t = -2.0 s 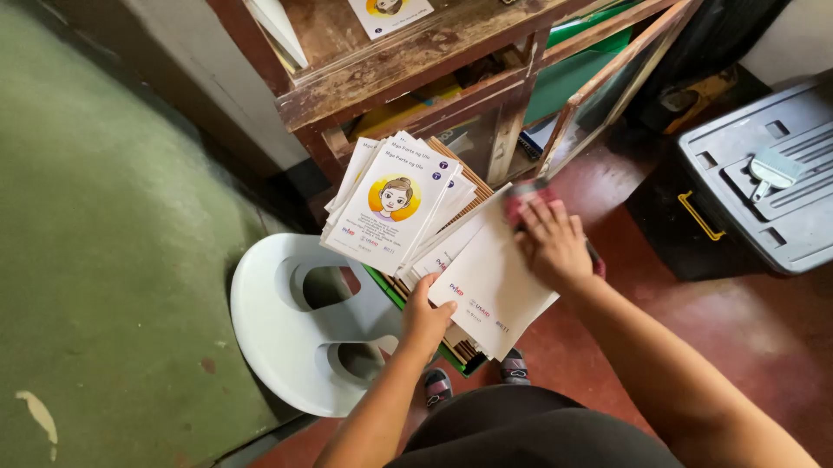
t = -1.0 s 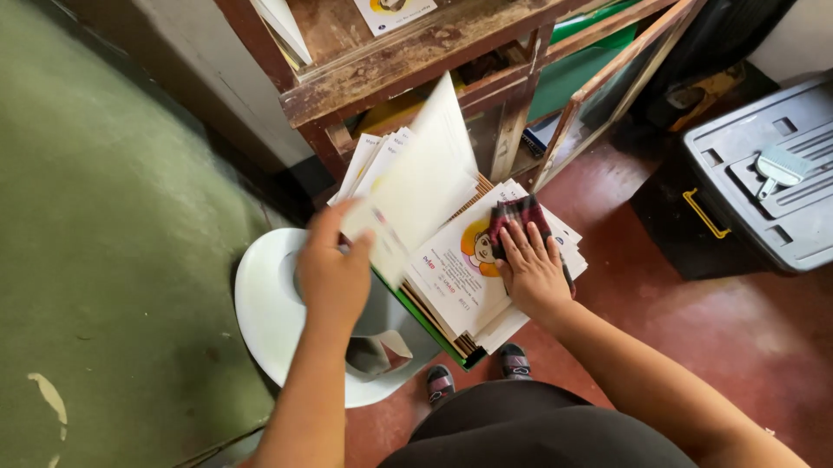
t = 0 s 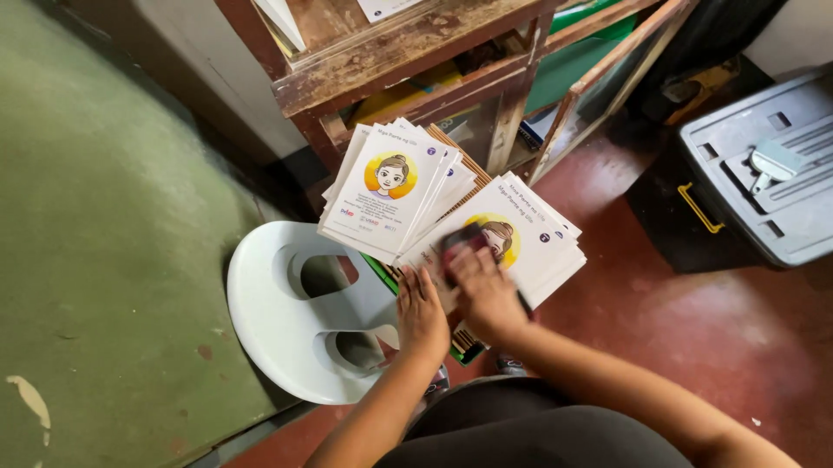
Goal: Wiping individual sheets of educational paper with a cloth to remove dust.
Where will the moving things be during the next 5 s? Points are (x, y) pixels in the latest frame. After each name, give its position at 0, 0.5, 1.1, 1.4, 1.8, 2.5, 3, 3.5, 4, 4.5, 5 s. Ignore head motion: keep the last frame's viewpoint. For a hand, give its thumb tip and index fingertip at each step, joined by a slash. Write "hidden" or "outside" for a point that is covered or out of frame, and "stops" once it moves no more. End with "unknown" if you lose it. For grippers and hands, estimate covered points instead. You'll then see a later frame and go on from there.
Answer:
red and black plaid cloth: (471, 257) (524, 199) (626, 230) (626, 193) (442, 264) (451, 261) (509, 222) (509, 221) (460, 254) (502, 202) (553, 239)
white booklet with cartoon face: (482, 252) (482, 252) (505, 241) (493, 250) (489, 247) (490, 248) (392, 194) (369, 188) stops
left hand: (439, 311)/(419, 267) (464, 307)/(432, 259) (487, 294)/(493, 276) (427, 259)/(422, 251) (436, 301)/(411, 275) (442, 292)/(410, 269) (341, 218)/(324, 210) (378, 261)/(385, 237) (444, 312)/(449, 298) (445, 319)/(449, 296) (482, 324)/(464, 286)
right hand: (457, 293)/(452, 256) (498, 223)/(504, 192) (640, 224)/(636, 214) (635, 198)/(632, 183) (452, 289)/(435, 273) (448, 302)/(439, 266) (484, 259)/(494, 223) (483, 260)/(491, 224) (460, 287)/(450, 257) (481, 228)/(485, 196) (554, 249)/(550, 232)

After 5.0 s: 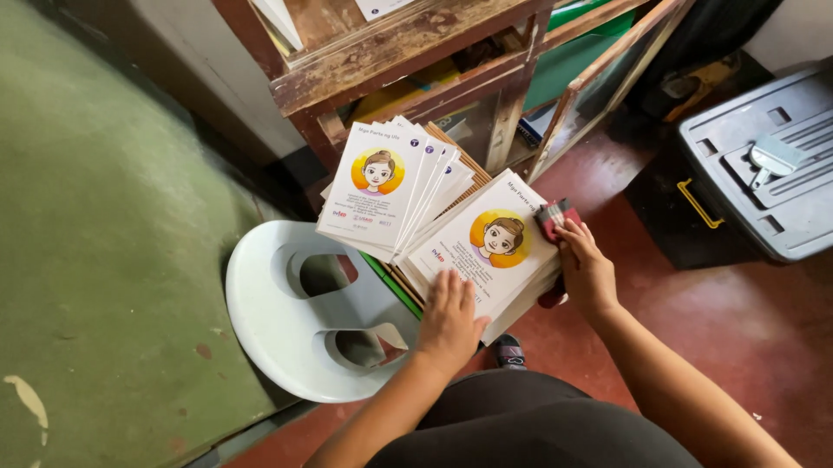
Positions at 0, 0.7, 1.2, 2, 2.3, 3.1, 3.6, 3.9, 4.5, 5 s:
red and black plaid cloth: (558, 234) (638, 217) (474, 247) (506, 192) (478, 236) (499, 237) (512, 258) stops
stack of white booklets: (391, 187) (391, 187) (391, 187) (391, 187) (391, 187) (391, 187) (316, 137) (315, 119) (345, 114) (306, 125)
white booklet with cartoon face: (487, 250) (501, 251) (498, 255) (341, 168) (342, 152) (383, 194) (383, 198) hidden hidden hidden
left hand: (488, 320)/(469, 281) (437, 268)/(435, 262) (445, 290)/(436, 272) (316, 243)/(290, 217) (314, 241)/(311, 209) (386, 257)/(407, 231) (369, 213)/(354, 187) (369, 179)/(332, 168) (389, 194)/(351, 161) (344, 212)/(317, 211)
right hand: (559, 244)/(555, 228) (674, 211)/(670, 197) (469, 270)/(456, 239) (529, 200)/(516, 173) (485, 241)/(472, 232) (472, 250)/(459, 243) (414, 221)/(413, 211) (416, 238)/(411, 223) (419, 210)/(438, 218) (394, 221)/(428, 208)

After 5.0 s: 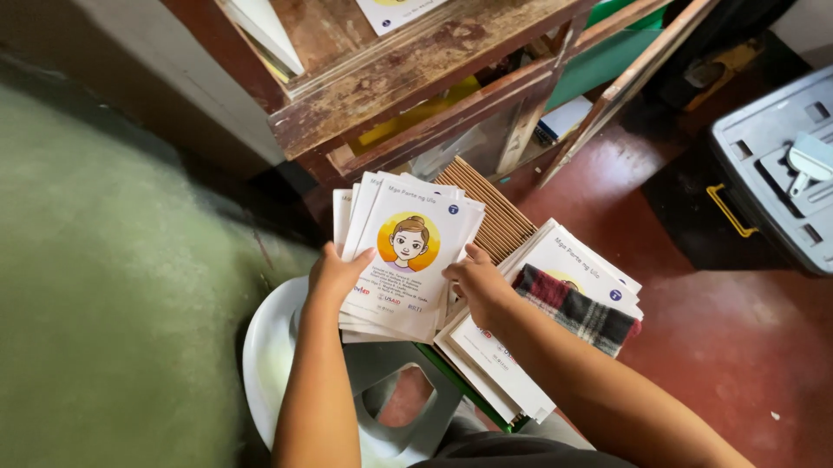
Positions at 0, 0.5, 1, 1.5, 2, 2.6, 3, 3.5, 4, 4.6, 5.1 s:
red and black plaid cloth: (575, 309) (575, 309) (575, 309) (575, 309) (575, 309) (575, 309) (575, 309) (575, 309) (575, 309) (584, 301) (535, 185)
stack of white booklets: (404, 257) (311, 331) hidden outside hidden hidden outside outside outside hidden hidden
left hand: (373, 254)/(338, 248) (375, 268)/(345, 275) (332, 294)/(301, 300) (509, 377)/(408, 318) (520, 374)/(463, 325) (563, 342)/(498, 301) (513, 320)/(500, 307) (509, 328)/(506, 313) (582, 356)/(518, 327) (559, 347)/(505, 320) (568, 358)/(520, 319)
right hand: (436, 273)/(467, 249) (412, 269)/(441, 241) (402, 283)/(416, 231) (550, 302)/(570, 227) (565, 311)/(588, 226) (655, 239)/(617, 229) (657, 238)/(640, 249) (656, 264)/(628, 259) (706, 257)/(638, 242) (576, 290)/(589, 274) (565, 209)/(566, 185)

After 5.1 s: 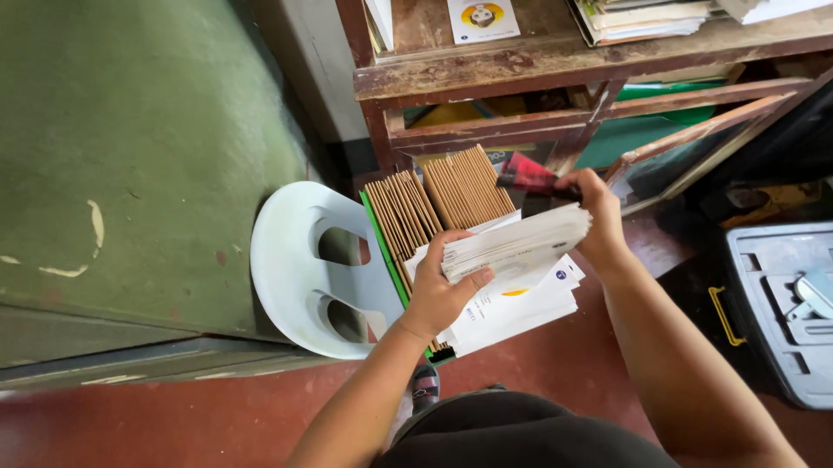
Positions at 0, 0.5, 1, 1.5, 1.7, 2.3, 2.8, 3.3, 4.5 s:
red and black plaid cloth: (534, 179) (466, 208) (456, 211) stops
stack of white booklets: (515, 247) (518, 251) (517, 236) (540, 234) (534, 243) (541, 245) (540, 260) (541, 261) (537, 267)
left hand: (501, 276)/(477, 238) (499, 280)/(477, 241) (497, 242)/(457, 211) (499, 218)/(501, 222) (490, 226)/(487, 210) (491, 225)/(507, 238) (528, 286)/(496, 250) (526, 288)/(496, 259) (533, 293)/(516, 240)
right hand: (549, 200)/(555, 182) (541, 174)/(534, 149) (602, 213)/(573, 204) (627, 197)/(582, 199) (602, 212)/(589, 208) (604, 215)/(590, 227) (607, 224)/(593, 235) (570, 273)/(584, 226) (568, 288)/(568, 255)

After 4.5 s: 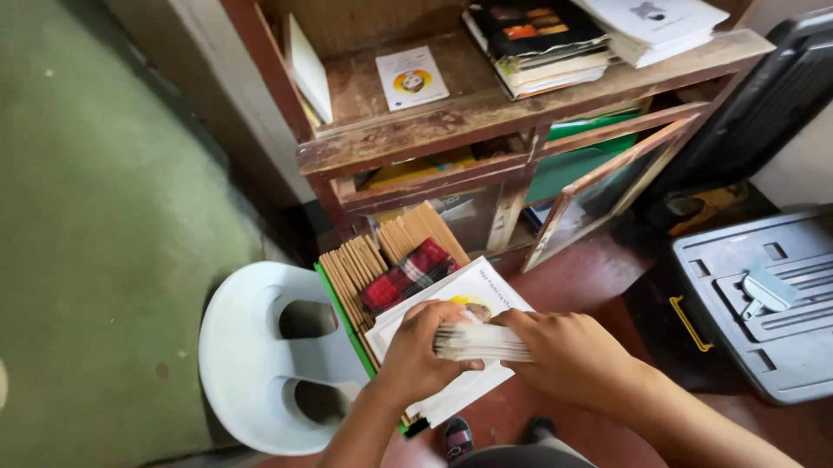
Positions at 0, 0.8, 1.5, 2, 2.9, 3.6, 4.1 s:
stack of white booklets: (484, 342) (740, 249) (658, 159) (584, 143) (527, 128) (438, 110) (413, 102)
left hand: (483, 372)/(461, 315) (649, 222)/(620, 212) (713, 211)/(652, 184) (591, 170)/(568, 169) (524, 142)/(513, 149) (432, 118)/(420, 122) (395, 106)/(383, 109)
right hand: (517, 362)/(512, 326) (804, 257)/(788, 246) (712, 169)/(685, 171) (638, 144)/(604, 154) (553, 109)/(549, 123) (495, 112)/(472, 113) (435, 93)/(435, 88)

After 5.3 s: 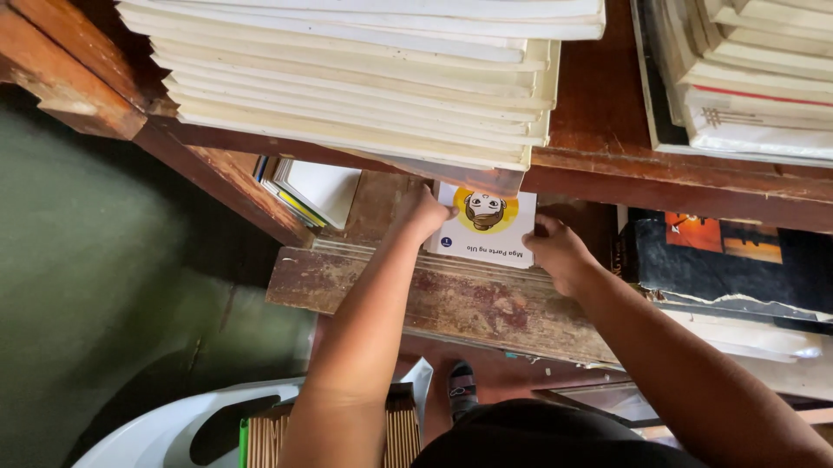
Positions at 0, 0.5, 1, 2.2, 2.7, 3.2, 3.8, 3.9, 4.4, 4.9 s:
red and black plaid cloth: outside outside outside outside outside outside outside outside (314, 450) outside
stack of white booklets: (484, 218) (485, 223) (480, 210) (430, 190) stops
left hand: (462, 212)/(425, 189) (456, 207)/(436, 202) (437, 205)/(412, 193) outside outside outside outside outside outside outside
right hand: (522, 239)/(534, 222) (524, 236)/(537, 224) (525, 238)/(533, 229) outside outside outside outside outside (363, 455)/(355, 454) outside

